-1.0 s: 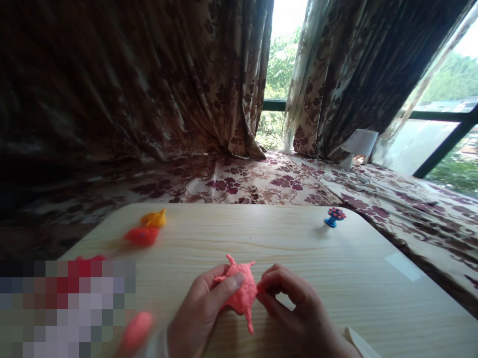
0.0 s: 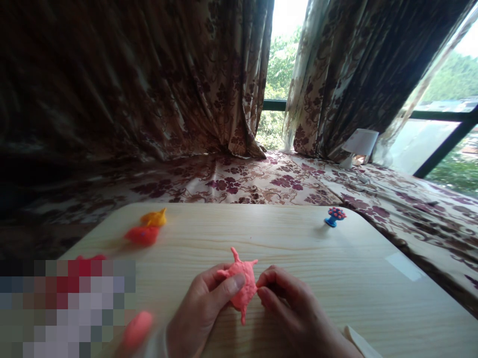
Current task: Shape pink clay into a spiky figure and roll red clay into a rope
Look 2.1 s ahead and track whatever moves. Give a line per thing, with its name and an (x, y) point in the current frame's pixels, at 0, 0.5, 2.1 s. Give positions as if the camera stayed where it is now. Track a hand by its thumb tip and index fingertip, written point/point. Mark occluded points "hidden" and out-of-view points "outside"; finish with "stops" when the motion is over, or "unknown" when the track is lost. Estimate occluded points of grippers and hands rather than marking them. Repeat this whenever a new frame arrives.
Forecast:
pink spiky clay figure: (242, 284) (251, 283) (264, 297)
left hand: (244, 274)/(252, 280) (245, 273)/(258, 279) (250, 286)/(256, 287)
right hand: (259, 287)/(258, 300) (260, 281)/(260, 289) (264, 276)/(261, 287)

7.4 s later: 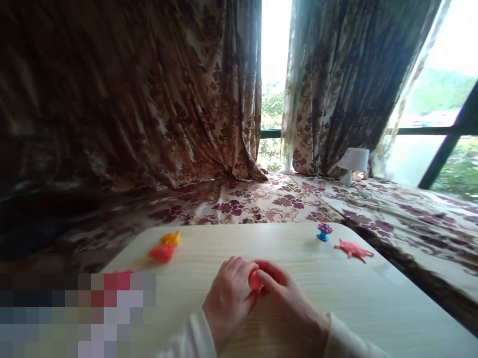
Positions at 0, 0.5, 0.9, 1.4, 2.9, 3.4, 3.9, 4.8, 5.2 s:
left hand: (254, 283)/(259, 273) (251, 288)/(254, 271) (249, 290)/(253, 269) (248, 291)/(253, 270) (249, 292)/(254, 271) (250, 292)/(255, 272) (249, 292)/(255, 273) (248, 283)/(249, 266) (250, 284)/(248, 274)
right hand: (254, 269)/(248, 268) (250, 279)/(246, 284) (248, 279)/(244, 285) (249, 279)/(244, 286) (251, 274)/(251, 295) (250, 277)/(251, 296) (250, 278)/(246, 294) (255, 270)/(251, 282) (254, 274)/(252, 285)

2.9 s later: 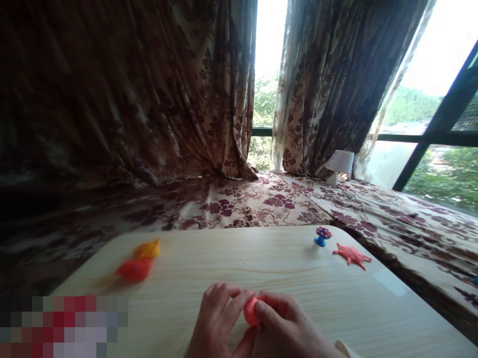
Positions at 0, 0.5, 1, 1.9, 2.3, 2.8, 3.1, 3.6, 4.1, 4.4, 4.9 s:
pink-red clay lump: (252, 311) (252, 312) (254, 312) (250, 299) (247, 300) (247, 304) (245, 302) (249, 303) (247, 302) (241, 298) (241, 297)
left hand: (247, 319)/(254, 293) (249, 320)/(255, 295) (247, 320)/(256, 297) (246, 308)/(247, 287) (249, 310)/(247, 296) (248, 312)/(248, 292) (245, 307)/(245, 292) (247, 311)/(252, 289) (248, 305)/(247, 301) (241, 300)/(246, 283) (244, 303)/(245, 284)
right hand: (253, 301)/(251, 328) (251, 304)/(251, 327) (252, 308)/(245, 326) (255, 293)/(250, 306) (254, 297)/(251, 310) (252, 298)/(253, 313) (254, 298)/(251, 309) (252, 299)/(248, 304) (256, 295)/(251, 297) (257, 297)/(251, 296) (255, 299)/(250, 302)

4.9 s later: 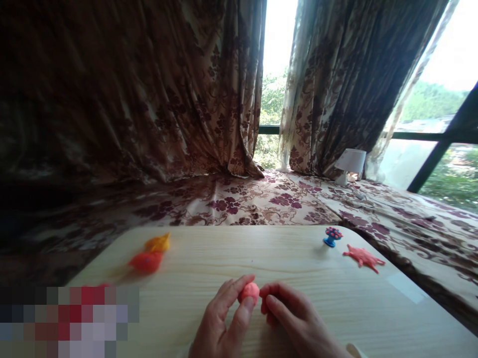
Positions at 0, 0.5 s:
left hand: (253, 298)/(254, 280) (251, 297)/(257, 293)

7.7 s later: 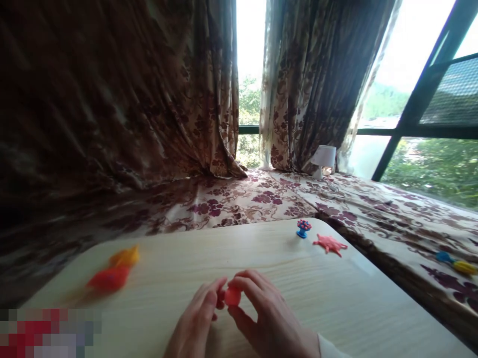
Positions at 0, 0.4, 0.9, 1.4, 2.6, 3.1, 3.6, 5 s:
pink-red clay lump: (232, 296) hidden hidden hidden (223, 300) (225, 305) (227, 308) (228, 312)
left hand: (211, 292)/(222, 287) (201, 287)/(210, 282) (197, 284)/(207, 278) (198, 282)/(210, 278) (218, 304)/(223, 291) (226, 314)/(225, 299) (226, 317)/(228, 302) (221, 317)/(227, 317)
right hand: (236, 305)/(227, 299) (227, 310)/(218, 312) (223, 321)/(212, 316) (230, 336)/(208, 318) (223, 297)/(215, 291) (225, 305)/(217, 303) (229, 315)/(224, 302) (236, 313)/(222, 309)

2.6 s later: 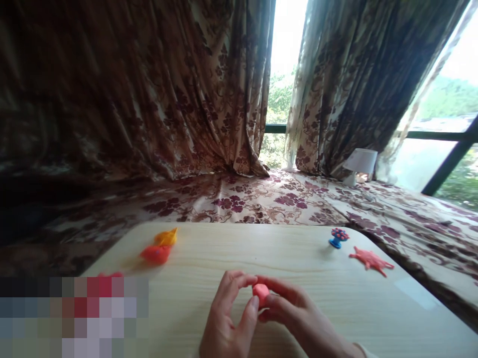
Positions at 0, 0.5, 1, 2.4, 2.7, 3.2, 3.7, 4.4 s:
pink-red clay lump: (260, 293) (264, 298) (263, 302) (263, 306) (258, 297) (263, 301) stops
left hand: (255, 296)/(259, 285) (264, 307)/(262, 293) (262, 310)/(263, 297) (256, 309)/(262, 311) (258, 303)/(261, 298) (260, 306)/(261, 299) (261, 311)/(262, 302) (263, 306)/(262, 294)
right hand: (262, 291)/(251, 283) (266, 299)/(256, 295) (268, 309)/(260, 296) (271, 308)/(258, 302) (270, 309)/(264, 287) (272, 310)/(262, 295) (272, 314)/(258, 301) (272, 314)/(263, 293)

